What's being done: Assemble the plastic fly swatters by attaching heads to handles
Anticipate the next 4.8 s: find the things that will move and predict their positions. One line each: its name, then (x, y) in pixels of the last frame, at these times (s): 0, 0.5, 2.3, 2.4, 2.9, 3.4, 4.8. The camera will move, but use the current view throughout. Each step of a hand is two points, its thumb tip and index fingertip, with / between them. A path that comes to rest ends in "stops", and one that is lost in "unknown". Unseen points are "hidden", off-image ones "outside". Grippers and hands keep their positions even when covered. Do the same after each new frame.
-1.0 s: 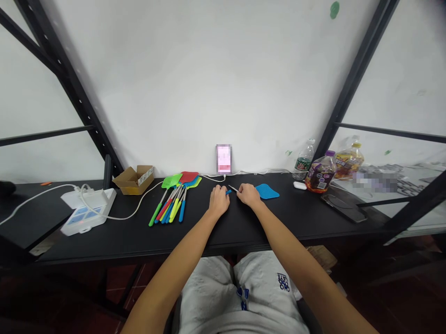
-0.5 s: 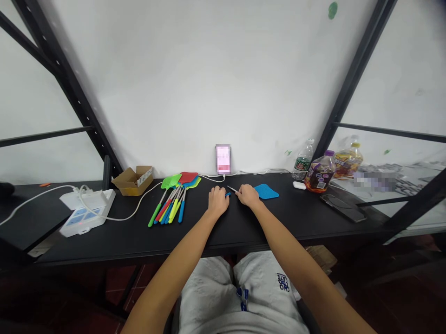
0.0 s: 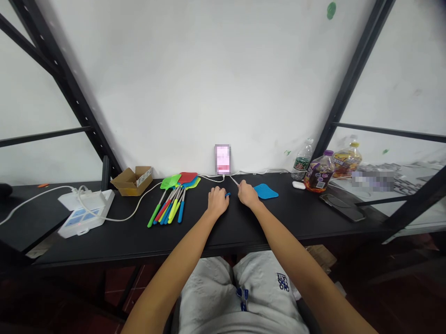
blue swatter head: (266, 191) (266, 191) (266, 191) (266, 191) (266, 191) (269, 193) (259, 184)
right hand: (239, 185)/(240, 187) (244, 175)/(240, 185) (242, 175)/(238, 186) (241, 175)/(238, 187) (234, 180)/(234, 192) (256, 184)/(264, 184) (267, 172)/(267, 180)

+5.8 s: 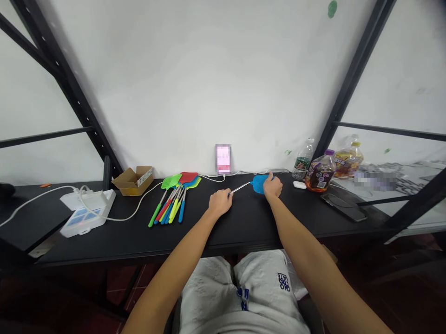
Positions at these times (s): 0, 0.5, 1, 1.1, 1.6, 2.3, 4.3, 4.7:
blue swatter head: (260, 184) (260, 185) (259, 187) (259, 187) (260, 187) (261, 186) (270, 167) (277, 158)
blue swatter handle: hidden hidden hidden hidden hidden (211, 198) (238, 191) (249, 194)
metal swatter rod: (240, 187) (241, 187) (239, 191) (239, 192) (241, 192) (242, 191) (254, 179) (262, 175)
left hand: (232, 194)/(231, 196) (232, 194)/(231, 196) (229, 196)/(228, 199) (229, 196)/(228, 199) (230, 196)/(229, 200) (231, 195)/(230, 198) (237, 195)/(234, 199) (241, 202)/(232, 201)
right hand: (272, 173)/(271, 179) (272, 174)/(270, 179) (267, 174)/(265, 181) (267, 174)/(265, 181) (265, 173)/(264, 182) (270, 172)/(266, 180) (253, 172)/(250, 181) (261, 171)/(257, 181)

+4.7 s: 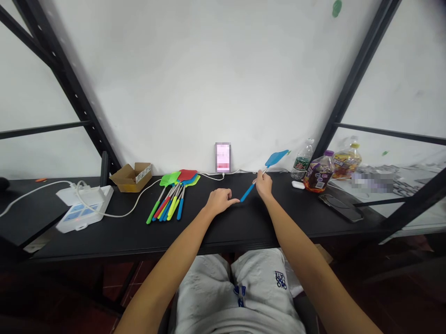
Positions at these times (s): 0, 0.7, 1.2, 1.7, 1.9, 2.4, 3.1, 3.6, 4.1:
blue swatter head: (277, 158) (250, 175) stops
blue swatter handle: (247, 193) (265, 207) stops
metal swatter rod: (261, 174) (256, 189) (255, 189) (255, 189) (255, 189) (255, 189) hidden hidden hidden
red swatter head: (187, 174) (187, 174) (187, 174) (187, 174) (188, 174) (202, 158) (245, 184) (242, 186) (241, 185)
red swatter handle: (160, 209) (160, 209) (160, 209) (160, 209) (160, 210) (167, 200) (193, 188) (191, 192) (189, 194)
metal swatter rod: hidden hidden hidden hidden hidden (184, 179) (220, 185) (218, 188) (217, 189)
left hand: (239, 200)/(230, 200) (199, 190)/(193, 186) (186, 187)/(183, 185) (181, 188)/(175, 185) (180, 189)/(174, 185) (186, 180)/(188, 176) (224, 187)/(224, 186) (225, 188)/(219, 191) (226, 188)/(218, 192)
right hand: (260, 170)/(255, 181) (254, 189)/(257, 192) (253, 189)/(258, 193) (253, 188)/(258, 193) (253, 188)/(257, 193) (254, 183)/(257, 189) (254, 175)/(253, 178) (250, 178)/(249, 181) (249, 180)/(249, 182)

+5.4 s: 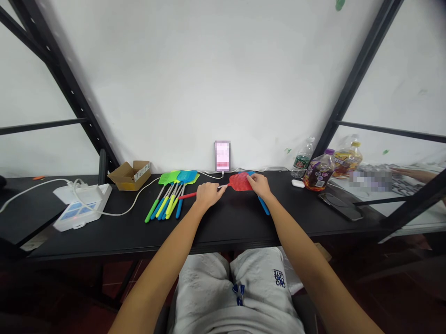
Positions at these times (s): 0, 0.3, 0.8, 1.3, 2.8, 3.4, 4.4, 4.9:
red swatter head: (241, 182) (241, 182) (242, 180) (243, 178) (238, 191) (237, 192) (239, 188) (239, 188)
red swatter handle: (188, 196) (188, 196) (190, 198) (191, 199) (196, 196) hidden (212, 193) (211, 193)
metal swatter rod: (217, 188) (217, 188) (218, 189) (219, 189) (215, 183) (193, 173) (190, 181) (188, 183)
left hand: (226, 186)/(217, 191) (227, 186)/(217, 191) (228, 186)/(219, 192) (230, 186)/(220, 192) (223, 177)/(218, 188) (194, 167)/(198, 183) (173, 172)/(189, 182) (167, 175)/(184, 183)
right hand: (248, 176)/(250, 183) (248, 176)/(250, 182) (250, 173)/(251, 180) (252, 172)/(251, 177) (245, 186)/(247, 188) (245, 185)/(246, 187) (217, 201)/(224, 201) (218, 199)/(223, 200)

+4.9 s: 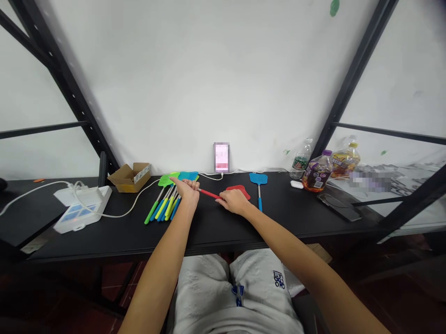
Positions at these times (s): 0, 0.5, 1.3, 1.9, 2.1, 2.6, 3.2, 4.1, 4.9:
red swatter handle: (210, 195) (212, 195) (221, 189) (217, 193) stops
left hand: (166, 177)/(183, 185) (165, 178)/(182, 185) (166, 177)/(181, 186) (168, 179)/(181, 184) (168, 180)/(181, 184) (166, 180)/(180, 184) (166, 180)/(179, 185) (169, 178)/(184, 183) (183, 173)/(195, 182)
right hand: (217, 201)/(223, 201) (218, 200)/(224, 201) (224, 193)/(229, 195) (221, 198)/(227, 199) (221, 198)/(227, 199) (221, 197)/(226, 198) (221, 197)/(227, 199) (219, 199)/(227, 201) (217, 202)/(226, 201)

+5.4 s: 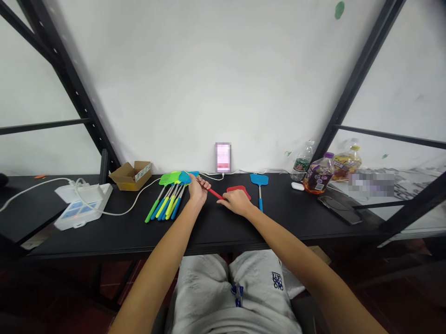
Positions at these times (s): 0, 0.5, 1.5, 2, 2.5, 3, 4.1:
red swatter head: (239, 191) (235, 192) (238, 185) (242, 180) (241, 181) (241, 184) (233, 165)
red swatter handle: (217, 196) (212, 209) (204, 211) hidden hidden hidden (201, 210)
metal swatter rod: (199, 181) (210, 187) (217, 189) (222, 189) (222, 191) (222, 194) (218, 186)
left hand: (188, 172)/(199, 180) (211, 175)/(213, 183) (224, 187)/(224, 190) (226, 190)/(225, 194) (228, 191)/(227, 195) (232, 195)/(230, 199) (225, 182)/(223, 183)
right hand: (218, 202)/(226, 202) (228, 190)/(239, 187) (239, 186)/(244, 183) (249, 179)/(246, 178) (249, 178)/(246, 178) (247, 178)/(244, 179) (243, 176)/(241, 183)

